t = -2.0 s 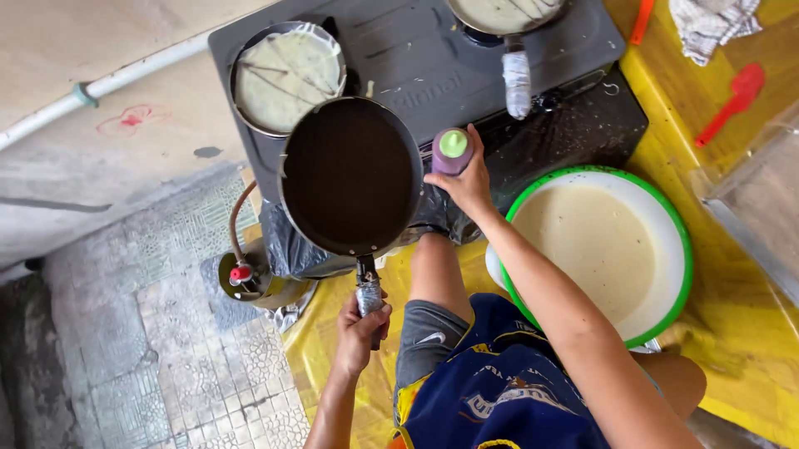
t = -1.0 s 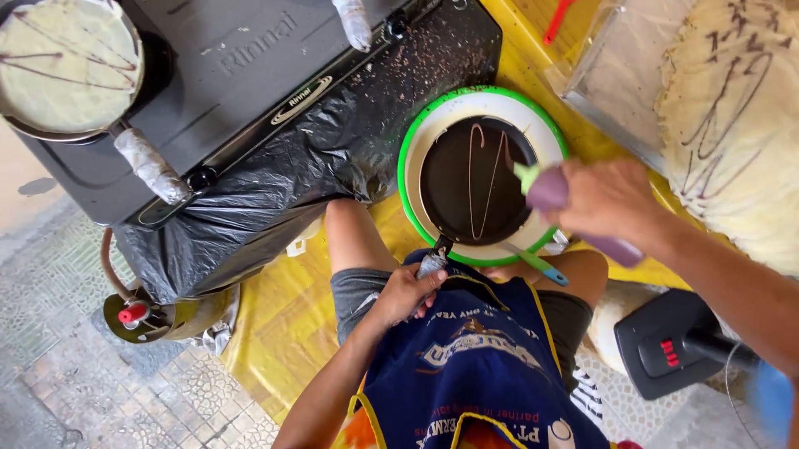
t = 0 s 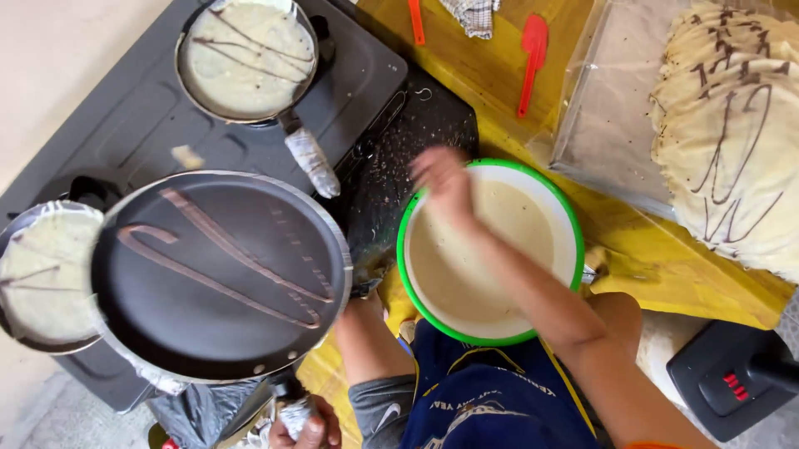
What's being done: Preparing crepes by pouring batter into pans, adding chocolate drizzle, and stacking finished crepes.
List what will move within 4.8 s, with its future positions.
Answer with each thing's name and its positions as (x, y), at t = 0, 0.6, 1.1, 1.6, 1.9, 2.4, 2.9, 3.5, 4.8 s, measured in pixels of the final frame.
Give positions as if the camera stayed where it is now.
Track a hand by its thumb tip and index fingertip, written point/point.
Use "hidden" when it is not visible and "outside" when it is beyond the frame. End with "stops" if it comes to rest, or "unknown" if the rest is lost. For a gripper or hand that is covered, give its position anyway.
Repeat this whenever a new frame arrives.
black frying pan with wrapped handle: (220, 277) (539, 257) outside outside outside (681, 322) (412, 285) (451, 278) (468, 256)
red silicone spatula: (531, 65) (671, 179) (737, 418) outside outside (722, 406) (530, 80) (533, 110) (533, 110)
ladle with green handle: (556, 332) (556, 332) (556, 332) (556, 332) (556, 332) (556, 332) (556, 332) (557, 293) (583, 279)
left hand: (318, 419)/(331, 414) (485, 352)/(473, 370) outside outside outside (602, 445)/(566, 448) (427, 405)/(429, 405) (443, 373)/(428, 393) (440, 345)/(449, 362)
right hand: (429, 179)/(419, 166) (679, 224)/(678, 199) outside outside outside (712, 422)/(720, 397) (516, 119)/(536, 85) (579, 301)/(582, 310) (656, 343)/(654, 318)

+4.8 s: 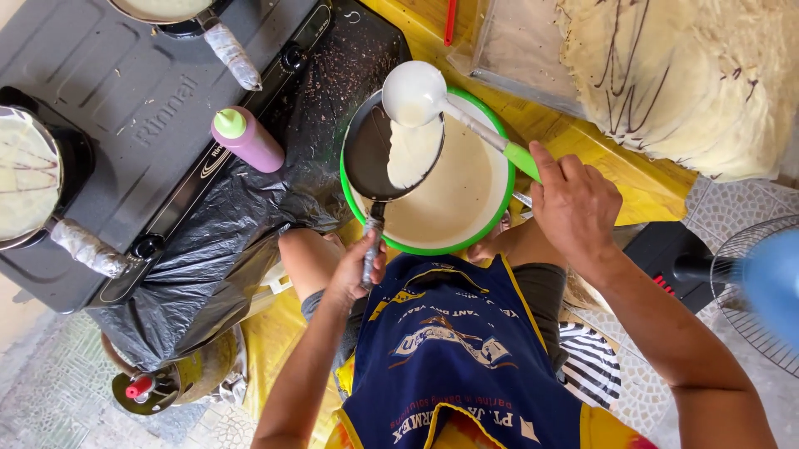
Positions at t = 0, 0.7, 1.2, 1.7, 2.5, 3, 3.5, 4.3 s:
black frying pan with wrapped handle: (393, 145) (444, 165) (454, 165) (409, 156) (426, 172) (421, 164) (390, 124) (25, 161)
black frying pan with wrapped handle: (15, 177) (15, 177) (15, 177) (15, 177) (15, 177) (15, 177) outside (436, 103)
ladle with green handle: (477, 126) (487, 153) (523, 151) (508, 196) (473, 232) (488, 239) stops
left hand: (373, 230)/(385, 249) (412, 214)/(406, 240) (414, 244)/(406, 262) (366, 238)/(341, 247) (360, 237)/(355, 243) (371, 238)/(366, 240) (341, 238)/(348, 248) (47, 242)/(115, 229)
right hand: (544, 180)/(535, 148) (543, 207)/(543, 177) (569, 215)/(576, 186) (543, 226)/(545, 215) (477, 243)/(479, 234) (278, 264)/(260, 239) (1, 244)/(34, 252) (513, 219)/(476, 205)

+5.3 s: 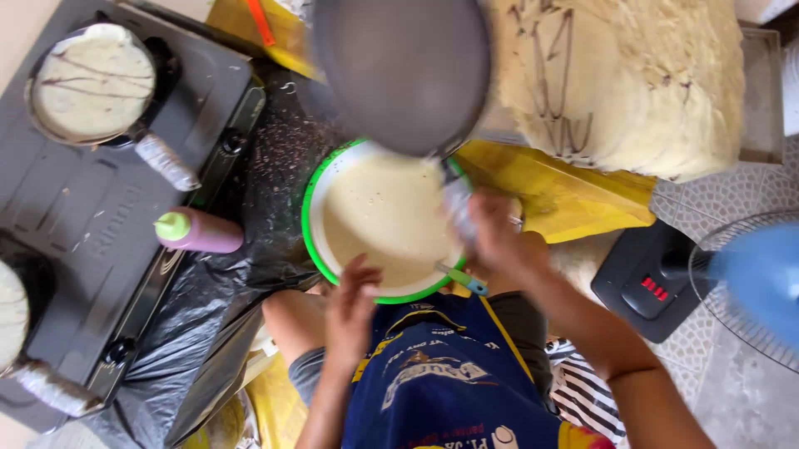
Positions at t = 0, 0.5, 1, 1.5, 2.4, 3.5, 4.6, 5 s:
black frying pan with wrapped handle: (399, 69) (107, 383) (267, 278) (385, 236) (54, 395) (343, 204) (339, 177) (391, 214)
purple squeeze bottle with green nozzle: (200, 231) (200, 231) (344, 285) (451, 246) (207, 239) stops
ladle with green handle: (457, 276) (457, 276) (457, 276) (457, 276) (457, 276) (465, 229) (395, 229) (422, 213)
left hand: (370, 287)/(362, 257) (234, 446)/outside (302, 373)/(303, 392) (384, 332)/(379, 345) outside/(231, 445) (334, 290)/(316, 303) (365, 281)/(371, 293) (366, 271)/(367, 294)
right hand: (474, 202)/(469, 209) (223, 268)/(233, 197) (318, 327)/(321, 265) (420, 271)/(435, 223) (203, 272)/(203, 210) (517, 239)/(517, 218) (480, 254)/(467, 237) (480, 248)/(478, 221)

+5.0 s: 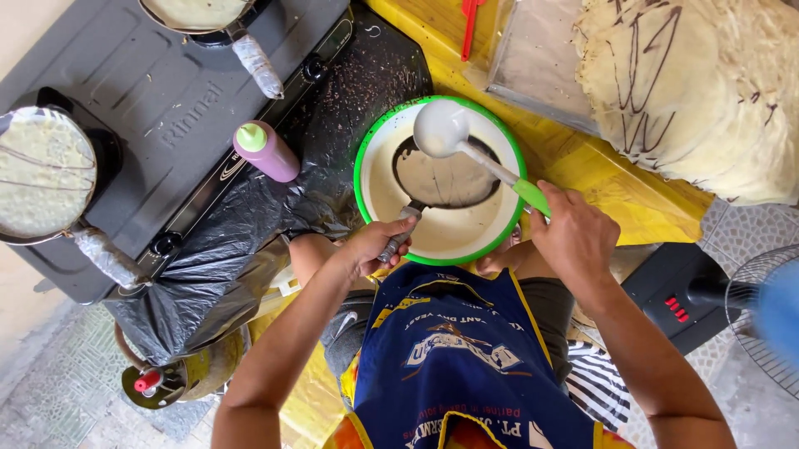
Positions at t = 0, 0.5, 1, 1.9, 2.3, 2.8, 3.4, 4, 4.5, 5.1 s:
black frying pan with wrapped handle: (446, 171) (464, 168) (465, 172) (452, 183) (431, 167) (406, 194) outside outside stops
black frying pan with wrapped handle: (196, 7) (196, 7) (196, 7) (196, 7) (196, 7) outside outside (686, 42) (642, 8) (128, 254)
ladle with green handle: (492, 166) (518, 161) (523, 157) (484, 244) (500, 252) stops
left hand: (414, 218)/(409, 241) (425, 253)/(416, 267) (418, 254)/(407, 266) (391, 253)/(374, 254) (383, 239)/(370, 245) (395, 262)/(384, 279) (259, 37)/(276, 58) (366, 161)/(414, 178) (499, 210)/(485, 180) (257, 339)/(260, 350)
right hand: (538, 213)/(542, 186) (559, 214)/(570, 188) (559, 209)/(573, 186) (493, 252)/(502, 261) (490, 204)/(491, 192) (235, 33)/(240, 67) (553, 92)/(516, 83) (686, 177)/(729, 130) (601, 170)/(603, 168) (262, 200)/(280, 130)

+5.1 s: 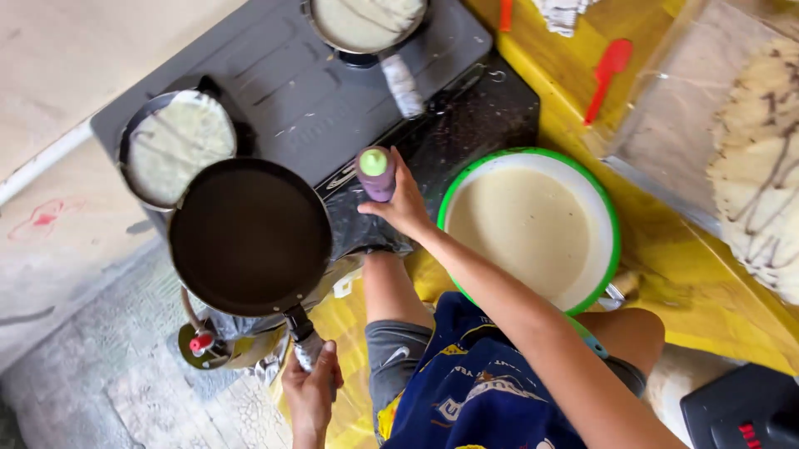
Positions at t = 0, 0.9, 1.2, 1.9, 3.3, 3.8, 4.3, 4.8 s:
black frying pan with wrapped handle: (250, 237) (558, 255) (555, 249) (236, 225) (532, 212) (507, 203) (547, 176) (557, 236)
purple squeeze bottle with green nozzle: (377, 175) (649, 341) (668, 341) (379, 164) stops
ladle with green handle: (584, 335) (584, 335) (584, 335) hidden (608, 262) (627, 221) (609, 257) (608, 250)
left hand: (330, 343)/(329, 354) (510, 333)/(498, 339) (504, 334)/(489, 341) (343, 345)/(339, 334) (483, 268)/(472, 285) (460, 276)/(465, 298) (504, 268)/(502, 289) (512, 287)/(493, 298)
right hand: (360, 209)/(395, 149) (598, 346)/(617, 298) (610, 334)/(641, 311) (365, 197)/(396, 138) (660, 321)/(662, 288) (676, 287)/(679, 260) (672, 327)/(669, 303) (641, 308)/(649, 281)

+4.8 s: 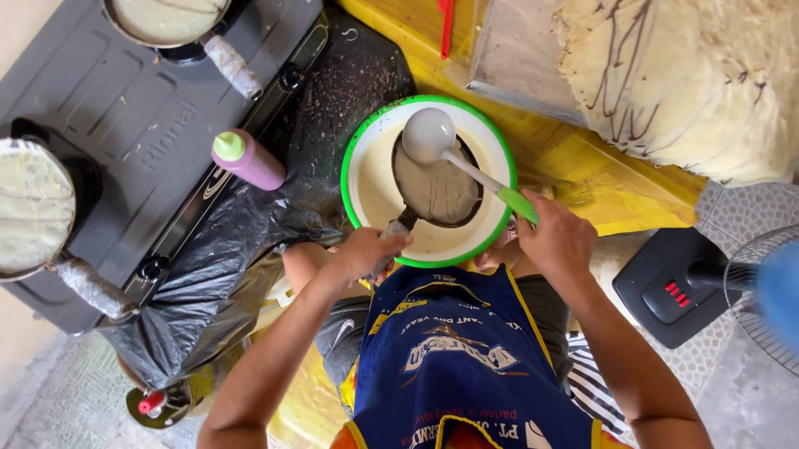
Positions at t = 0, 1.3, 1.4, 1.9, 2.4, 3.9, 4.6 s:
black frying pan with wrapped handle: (25, 208) (25, 208) (25, 208) (25, 208) (25, 208) (659, 42) (430, 50)
black frying pan with wrapped handle: (437, 178) (433, 185) (422, 189) (416, 188) (365, 201) (58, 203) (58, 203)
ladle with green handle: (477, 176) (483, 237) (480, 240) (476, 246) hidden (500, 244) hidden
left hand: (408, 240)/(397, 256) (357, 262)/(348, 267) (355, 256)/(353, 264) (368, 256)/(364, 263) (350, 264)/(348, 272) (205, 317)/(251, 321) (444, 253)/(424, 212)
right hand: (522, 219)/(523, 192) (500, 252)/(499, 238) (490, 255)/(492, 244) (481, 253)/(497, 233) (109, 307)/(148, 278) (659, 174)/(700, 132) (480, 219)/(483, 208)

